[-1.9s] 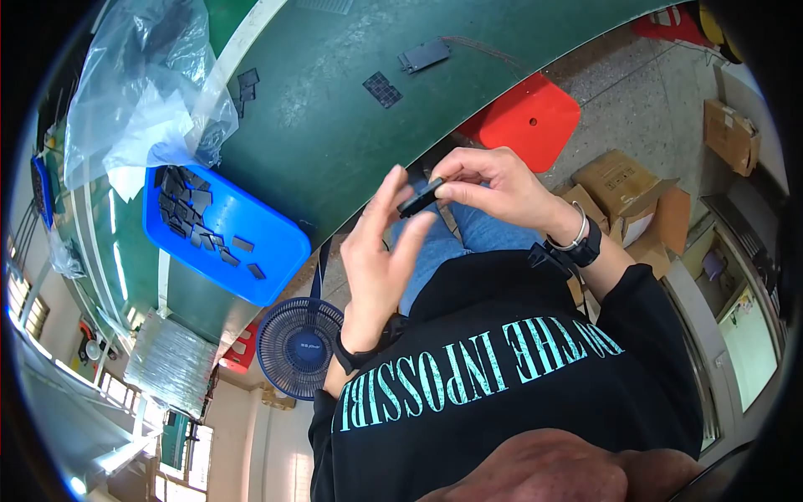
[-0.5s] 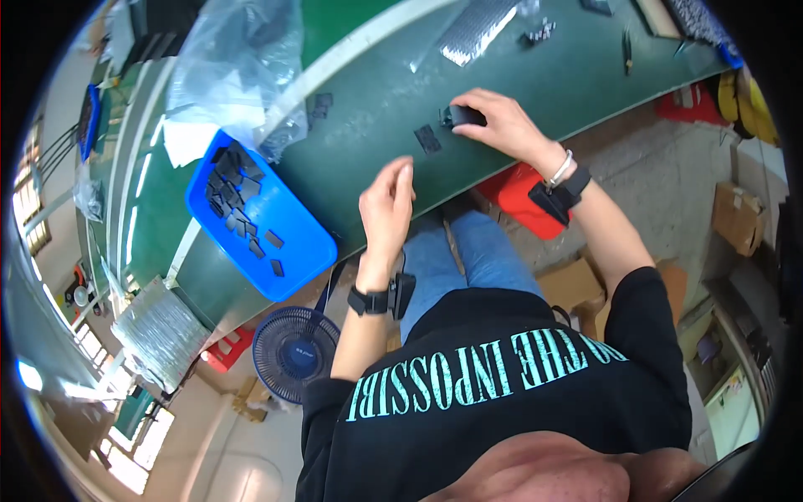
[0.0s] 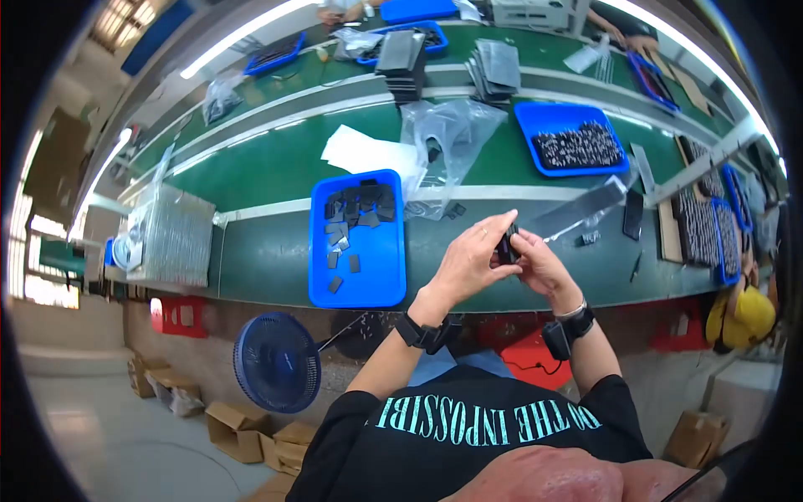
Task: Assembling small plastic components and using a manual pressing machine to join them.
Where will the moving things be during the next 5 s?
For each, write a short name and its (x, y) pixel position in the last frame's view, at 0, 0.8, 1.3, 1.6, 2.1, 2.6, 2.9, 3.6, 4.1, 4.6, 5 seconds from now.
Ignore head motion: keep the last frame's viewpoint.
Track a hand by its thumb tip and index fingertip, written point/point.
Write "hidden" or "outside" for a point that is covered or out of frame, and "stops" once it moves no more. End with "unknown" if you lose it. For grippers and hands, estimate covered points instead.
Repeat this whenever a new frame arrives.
black plastic battery holder with wires: (508, 245) (383, 391) (294, 480) (264, 472) (239, 460) (162, 412) (140, 414) (123, 385) (116, 368) (105, 354) (100, 351)
left hand: (513, 266)/(511, 208) (396, 405)/(367, 385) (308, 476)/(277, 474) (277, 469)/(246, 467) (233, 453)/(234, 452) (150, 406)/(161, 408) (137, 409)/(145, 408) (120, 380)/(124, 383) (114, 369)/(115, 369) (105, 354)/(106, 354) (101, 352)/(102, 351)
right hand: (511, 235)/(494, 232) (380, 404)/(383, 404) (298, 492)/(301, 488) (263, 473)/(274, 478) (249, 471)/(253, 466) (177, 406)/(186, 412) (131, 386)/(138, 391) (122, 383)/(123, 381) (117, 373)/(118, 370) (104, 356)/(104, 353) (99, 352)/(99, 350)

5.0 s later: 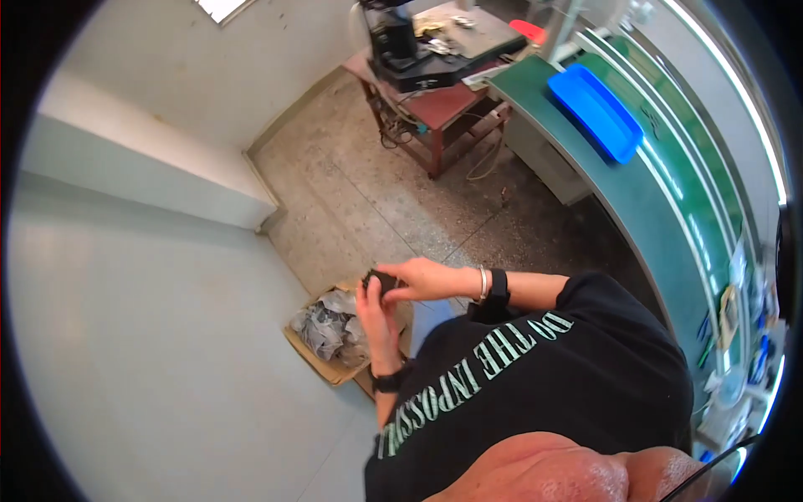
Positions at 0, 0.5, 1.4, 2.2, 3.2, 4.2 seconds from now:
black plastic battery holder with wires: (380, 284) (269, 114) (291, 15) outside outside outside
black plastic battery holder with wires: hidden hidden (286, 15) outside outside outside
left hand: (371, 280)/(372, 272) (262, 109)/(271, 107) (289, 16)/(296, 14) outside outside outside
right hand: (387, 297)/(374, 274) (284, 101)/(282, 106) (295, 11)/(297, 14) outside outside outside

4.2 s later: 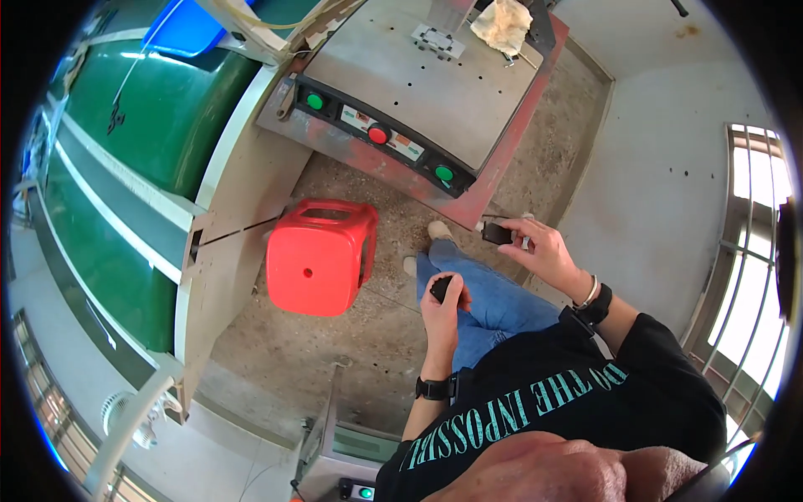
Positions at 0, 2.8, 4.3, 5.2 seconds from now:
black plastic battery holder with wires: (497, 233) (434, 35) (435, 36) (444, 39)
black plastic battery holder with wires: (442, 289) (404, 264) (399, 266) (395, 257)
left hand: (460, 278)/(459, 279) (421, 253)/(423, 252) (415, 256)/(417, 255) (413, 247)/(415, 246)
right hand: (504, 254)/(505, 227) (445, 52)/(439, 40) (447, 54)/(445, 43) (448, 51)/(455, 44)

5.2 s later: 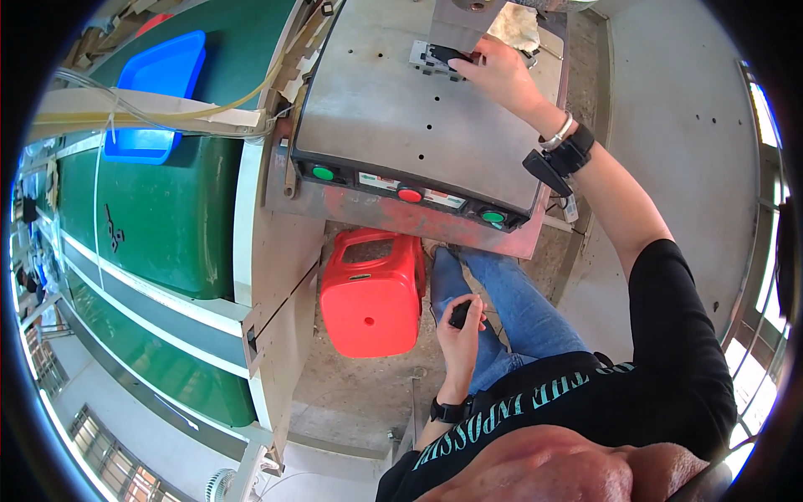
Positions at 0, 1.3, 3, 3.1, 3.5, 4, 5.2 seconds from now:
black plastic battery holder with wires: (450, 55) (443, 54) (433, 57) (435, 57) (431, 63) stops
black plastic battery holder with wires: (460, 314) (287, 80) hidden (400, 255) (377, 249) (346, 212) (340, 230)
left hand: (476, 301)/(477, 297) (313, 61)/(303, 55) unknown
right hand: (457, 65)/(462, 52) (455, 61)/(461, 47) (475, 79)/(434, 56) (476, 78)/(434, 54) (510, 132)/(470, 108) (473, 304)/(457, 305) (466, 296)/(453, 296)

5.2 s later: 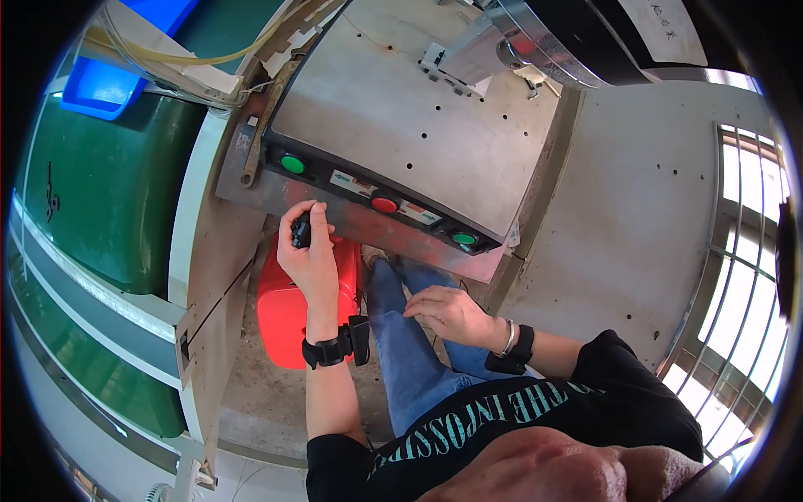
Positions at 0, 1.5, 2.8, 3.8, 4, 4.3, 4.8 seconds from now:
black plastic battery holder with wires: hidden (392, 192) (444, 127) (454, 66) stops
black plastic battery holder with wires: (301, 231) (372, 199) (392, 113) (378, 221) (385, 236) (384, 237) (404, 135)
left hand: (316, 207)/(314, 203) (406, 221)/(398, 135) (434, 89)/(440, 94) (401, 189)/(403, 177) (409, 212)/(410, 201) (408, 215)/(408, 204) (415, 121)/(414, 107)
right hand: (425, 315)/(412, 314) (434, 181)/(414, 164) (425, 135)/(418, 106) (458, 82)/(457, 61) (460, 82)/(456, 62) (462, 86)/(450, 65) (464, 88)/(448, 64)

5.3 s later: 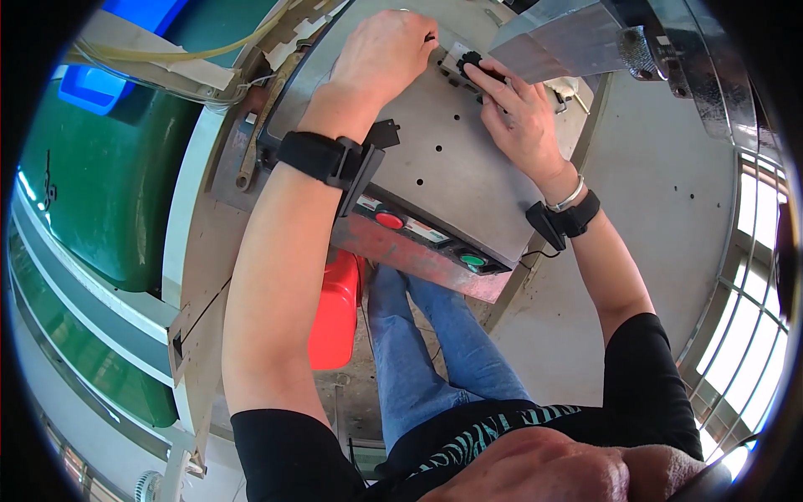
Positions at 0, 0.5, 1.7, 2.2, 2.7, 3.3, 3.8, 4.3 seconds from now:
black plastic battery holder with wires: (478, 68) (474, 69) (480, 71) (488, 76) (488, 76) (488, 76) (488, 76) (378, 127)
black plastic battery holder with wires: (429, 38) (323, 165) (356, 268) (312, 222) (305, 222) (365, 178) (342, 152) (321, 129)
left hand: (428, 46)/(422, 44) (350, 125)/(350, 107) (372, 247)/(371, 236) (315, 208)/(312, 195) (312, 213)/(316, 206) (368, 149)/(376, 128) (426, 61)/(424, 53) (345, 122)/(343, 111)
right hand: (494, 98)/(471, 70) (495, 95)/(474, 69) (492, 94)/(486, 74) (520, 218)/(506, 208) (484, 282)/(470, 277) (490, 275)/(474, 273) (502, 273)/(487, 269) (495, 269)/(477, 265)

